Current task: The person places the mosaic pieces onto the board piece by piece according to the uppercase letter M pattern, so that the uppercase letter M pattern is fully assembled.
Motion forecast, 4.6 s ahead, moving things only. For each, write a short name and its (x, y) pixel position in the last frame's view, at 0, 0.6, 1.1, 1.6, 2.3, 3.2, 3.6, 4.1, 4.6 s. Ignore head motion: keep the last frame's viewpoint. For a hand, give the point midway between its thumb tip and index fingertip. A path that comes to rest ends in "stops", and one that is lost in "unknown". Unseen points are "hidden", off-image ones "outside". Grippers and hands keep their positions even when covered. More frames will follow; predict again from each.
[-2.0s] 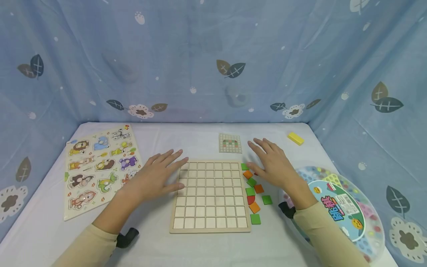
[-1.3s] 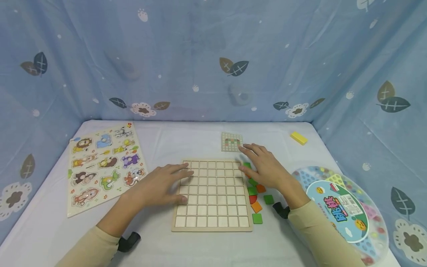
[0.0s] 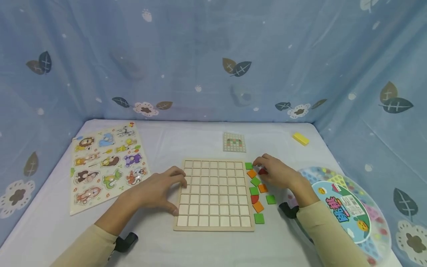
red quarter-circle tile: (263, 171) (263, 172) (259, 167) (247, 164) (228, 165) (209, 171) (203, 175) (200, 175) (196, 176)
right hand: (259, 172) (261, 173) (259, 170) (248, 168) (228, 168) (208, 174) (201, 179) (198, 178) (194, 179)

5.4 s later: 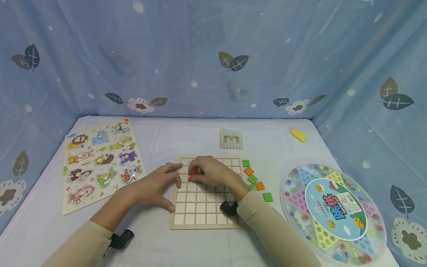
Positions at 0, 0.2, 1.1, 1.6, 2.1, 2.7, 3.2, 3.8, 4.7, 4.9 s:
right hand: (190, 179) (191, 180) (199, 178) (213, 172) (230, 164) (240, 160) (245, 160) stops

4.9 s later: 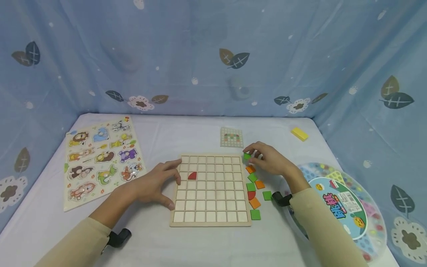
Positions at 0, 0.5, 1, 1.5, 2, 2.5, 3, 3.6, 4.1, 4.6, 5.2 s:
green square tile: (247, 156) (239, 158) (227, 159) (216, 161) (208, 164) (204, 169) (203, 172) stops
right hand: (248, 157) (240, 160) (228, 161) (216, 163) (208, 165) (204, 170) (202, 173) (201, 174) (201, 174) (197, 178) (203, 172)

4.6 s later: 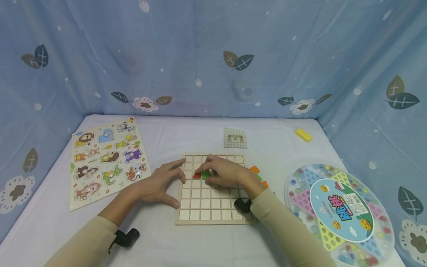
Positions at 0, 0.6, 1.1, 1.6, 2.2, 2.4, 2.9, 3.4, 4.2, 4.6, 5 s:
orange square tile: hidden hidden hidden hidden hidden (254, 172) (255, 170) (255, 169) (246, 165) (239, 165) (230, 166)
right hand: (201, 178) (207, 172) (222, 168) (237, 167) (248, 165) (251, 166) (255, 169) (255, 169) (247, 166) (240, 167) (231, 167)

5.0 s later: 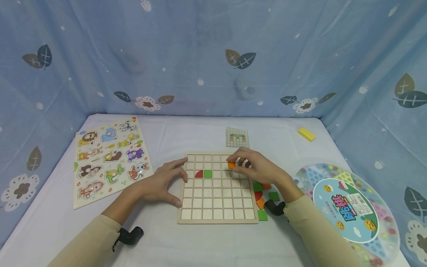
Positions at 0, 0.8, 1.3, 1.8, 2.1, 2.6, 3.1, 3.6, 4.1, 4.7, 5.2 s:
orange square tile: (232, 165) (220, 165) (217, 169) (217, 172) stops
right hand: (233, 167) (221, 167) (216, 170) (215, 172) (215, 174) (215, 174) (221, 170) (232, 172) (243, 170) (252, 173) (257, 179)

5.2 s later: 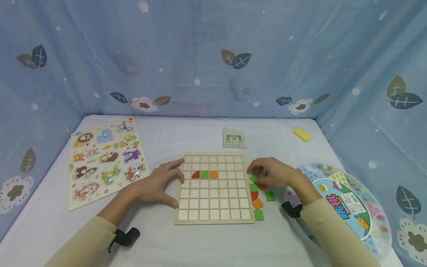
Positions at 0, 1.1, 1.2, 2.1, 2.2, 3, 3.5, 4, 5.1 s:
green square tile: (254, 178) (253, 168) (253, 167) (242, 166) (238, 166) (224, 170) (222, 173) stops
right hand: (254, 179) (253, 169) (253, 168) (242, 168) (240, 168) (223, 171) (221, 175) (221, 175) (227, 173)

